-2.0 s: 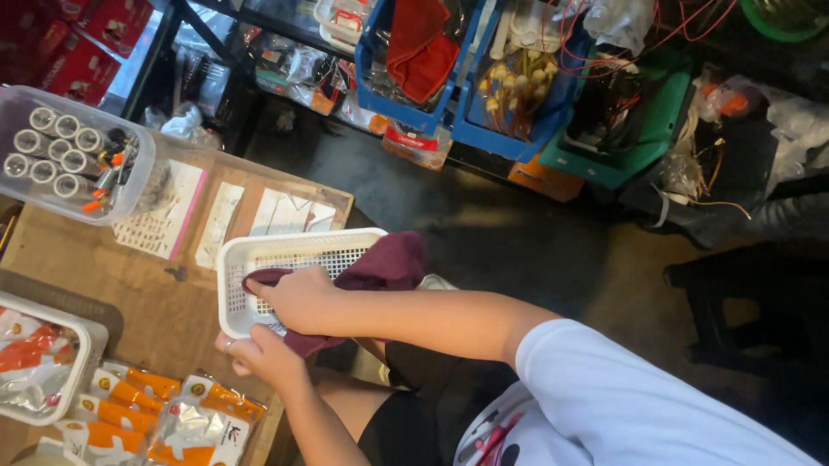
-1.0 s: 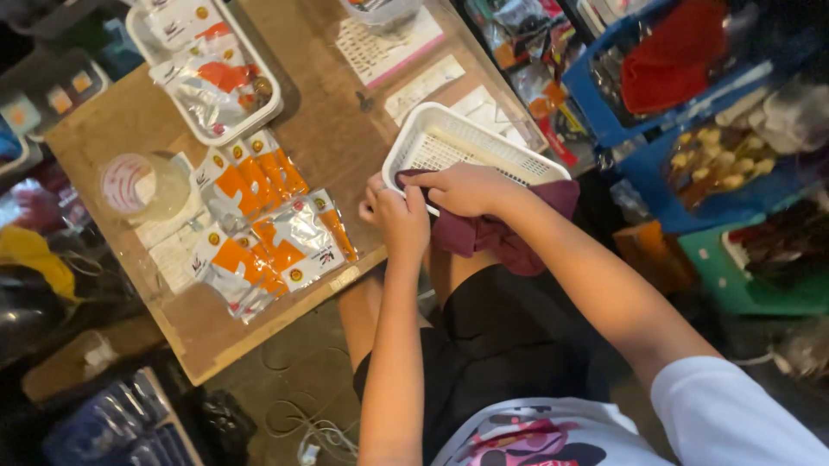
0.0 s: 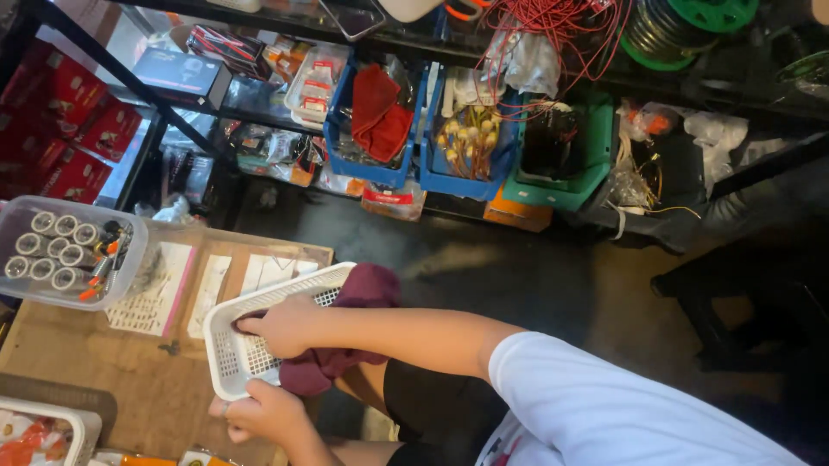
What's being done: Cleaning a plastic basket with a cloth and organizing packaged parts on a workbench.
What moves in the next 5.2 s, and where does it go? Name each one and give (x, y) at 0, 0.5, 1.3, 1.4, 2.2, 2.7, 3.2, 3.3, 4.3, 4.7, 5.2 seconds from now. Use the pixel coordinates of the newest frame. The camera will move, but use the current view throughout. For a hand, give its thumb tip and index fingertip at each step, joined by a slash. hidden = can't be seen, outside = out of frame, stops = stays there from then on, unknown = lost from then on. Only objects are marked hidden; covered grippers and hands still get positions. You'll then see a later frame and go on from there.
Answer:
white perforated plastic basket: (278, 324) (296, 332) (274, 338) (289, 342) (263, 340) (272, 355) (279, 354) (280, 355) (258, 345) stops
maroon cloth: (352, 304) (356, 365) (352, 366) (345, 339) (322, 322) (338, 359) (364, 338) (367, 342) (322, 291) (302, 315) (311, 305)
left hand: (250, 388)/(227, 388) (249, 395)/(227, 399) (227, 402)/(215, 399) (228, 400)/(216, 400) (224, 402)/(211, 403) (211, 410)/(205, 404) (215, 404)/(208, 399) (217, 405)/(212, 401) (225, 404)/(211, 405) (223, 407)/(208, 410) (216, 405)/(201, 403)
right hand: (272, 342)/(239, 325) (278, 389)/(268, 399) (273, 386)/(276, 386) (228, 405)/(225, 395) (248, 387)/(222, 382) (258, 405)/(251, 398) (331, 369)/(339, 364) (345, 363)/(353, 353) (265, 338)/(259, 331) (228, 395)/(190, 382) (270, 400)/(285, 374)

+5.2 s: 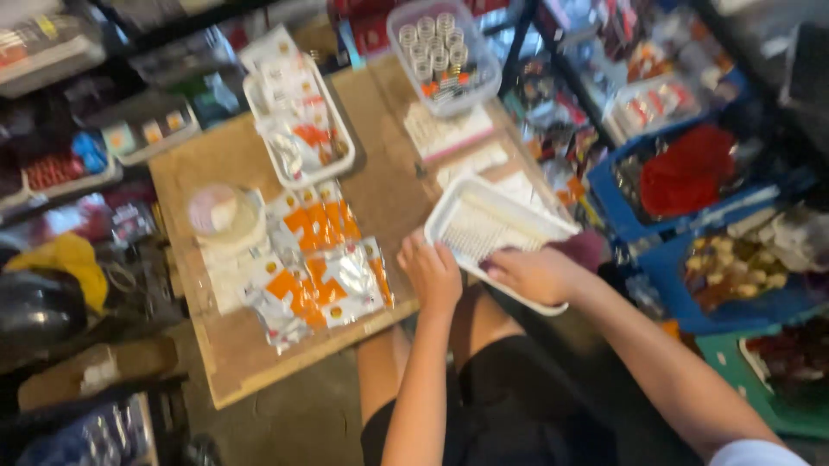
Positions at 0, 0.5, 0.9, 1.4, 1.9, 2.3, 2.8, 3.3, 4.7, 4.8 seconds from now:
maroon cloth: (576, 252) (563, 251) (553, 250) (554, 256) (555, 252) (554, 255) (560, 253) (555, 278) (557, 270) (558, 269)
right hand: (486, 276)/(495, 273) (496, 247)/(484, 218) (453, 234)/(454, 216) (453, 250)/(444, 245) (459, 232)/(460, 207) (458, 225)/(474, 191) (459, 221)/(468, 212) (447, 230)/(443, 251) (440, 227)/(448, 216) (446, 213)/(457, 210)

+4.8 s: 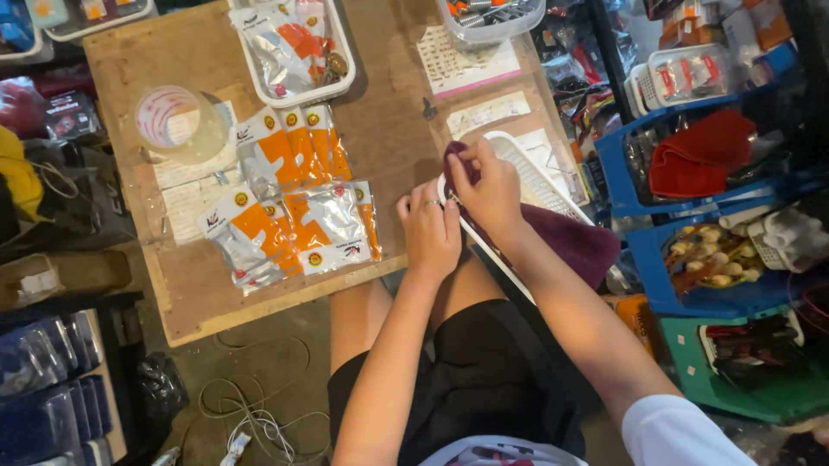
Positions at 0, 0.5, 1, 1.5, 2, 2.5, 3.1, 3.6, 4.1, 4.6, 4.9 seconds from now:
white perforated plastic basket: (521, 210) (520, 209) (517, 209) (523, 210) (519, 220) (518, 223) (517, 215) (504, 194) (506, 202) stops
left hand: (454, 203)/(445, 181) (454, 202)/(448, 190) (453, 203)/(446, 187) (453, 207)/(447, 186) (458, 203)/(448, 184) (456, 202)/(449, 187) (455, 205)/(445, 183) (429, 251)/(425, 230) (370, 254)/(362, 225) (352, 261)/(334, 225) (406, 232)/(373, 177)
right hand: (450, 161)/(464, 159) (438, 177)/(461, 169) (440, 178)/(450, 172) (441, 183)/(452, 177) (485, 141)/(499, 149) (471, 155)/(482, 157) (455, 172)/(466, 173) (449, 143)/(459, 144) (447, 151)/(460, 152) stops

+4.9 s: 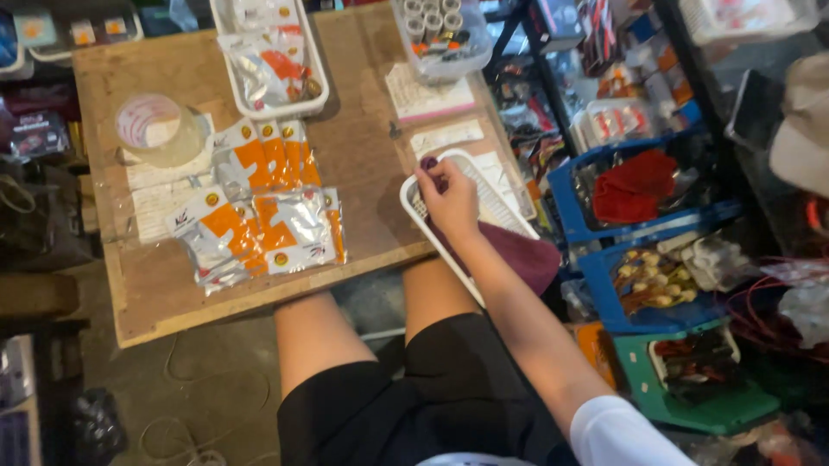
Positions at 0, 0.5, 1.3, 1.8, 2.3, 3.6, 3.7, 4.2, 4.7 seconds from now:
white perforated plastic basket: (470, 223) (479, 226) (480, 226) (479, 226) (484, 225) (483, 239) stops
left hand: (382, 239)/(354, 188) (421, 225)/(377, 154) (455, 270)/(408, 192) (448, 249)/(406, 188) (441, 254)/(395, 186) (450, 246)/(404, 186) (449, 244)/(404, 186) (454, 245)/(407, 189) (451, 246)/(405, 193)
right hand: (418, 177)/(430, 178) (428, 181)/(438, 183) (429, 179)/(440, 183) (414, 195)/(420, 189) (411, 209)/(399, 203) (451, 175)/(448, 159) (451, 177)/(447, 160) (459, 187)/(447, 155) (456, 199)/(442, 163)

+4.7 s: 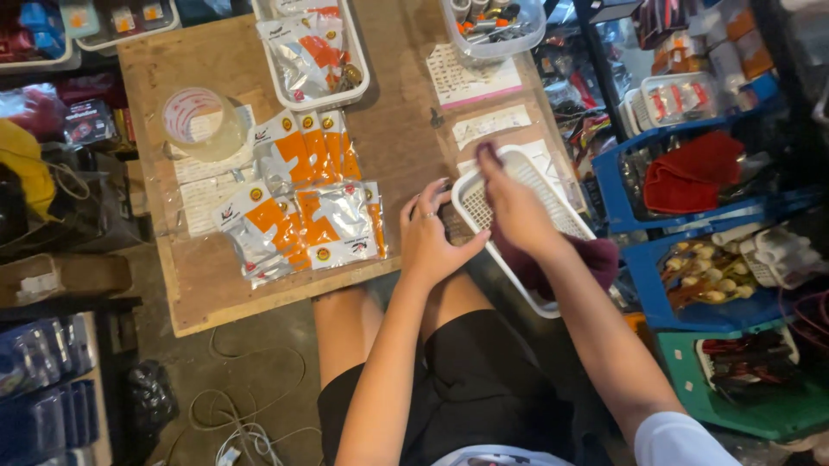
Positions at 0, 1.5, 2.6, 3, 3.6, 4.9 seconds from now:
maroon cloth: (557, 259) (575, 255) (577, 259) (576, 258) (572, 258) (573, 265)
left hand: (487, 239)/(439, 183) (488, 239)/(440, 194) (485, 237)/(441, 195) (486, 235)/(442, 187) (487, 235)/(466, 190) (487, 238)/(462, 189)
right hand: (493, 188)/(478, 150) (489, 203)/(472, 172) (487, 219)/(472, 190) (482, 220)/(472, 191) (482, 213)/(471, 193) (495, 215)/(476, 169)

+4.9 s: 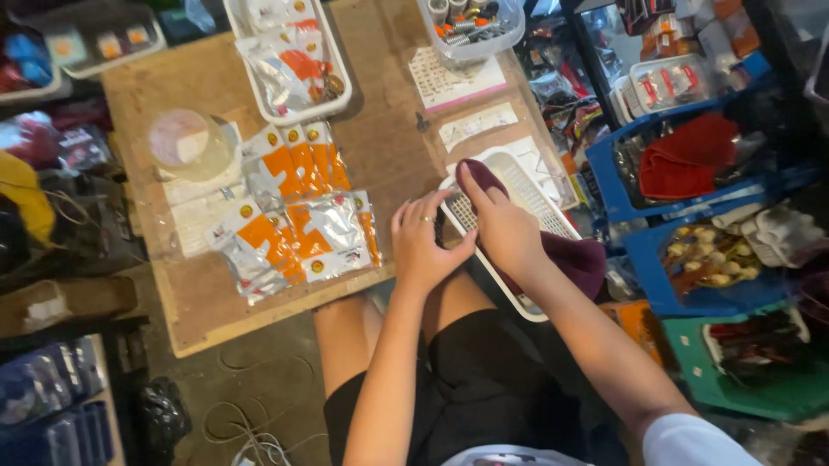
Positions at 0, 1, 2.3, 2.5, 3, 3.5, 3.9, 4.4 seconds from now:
white perforated plastic basket: (510, 233) (502, 213) (499, 217) (499, 220) (498, 217) stops
maroon cloth: (565, 263) (563, 243) (522, 243) stops
left hand: (478, 239)/(450, 191) (464, 226)/(435, 179) (463, 223)/(431, 176) (462, 223)/(431, 178) (461, 222)/(431, 174) (460, 220)/(429, 175) (460, 220)/(429, 174) (464, 221)/(419, 175)
right hand: (485, 216)/(464, 169) (472, 210)/(456, 151) (475, 162)/(460, 120) (482, 180)/(467, 129) (487, 175)/(480, 125) (491, 165)/(488, 113) (486, 159)/(474, 116) (491, 172)/(486, 121)

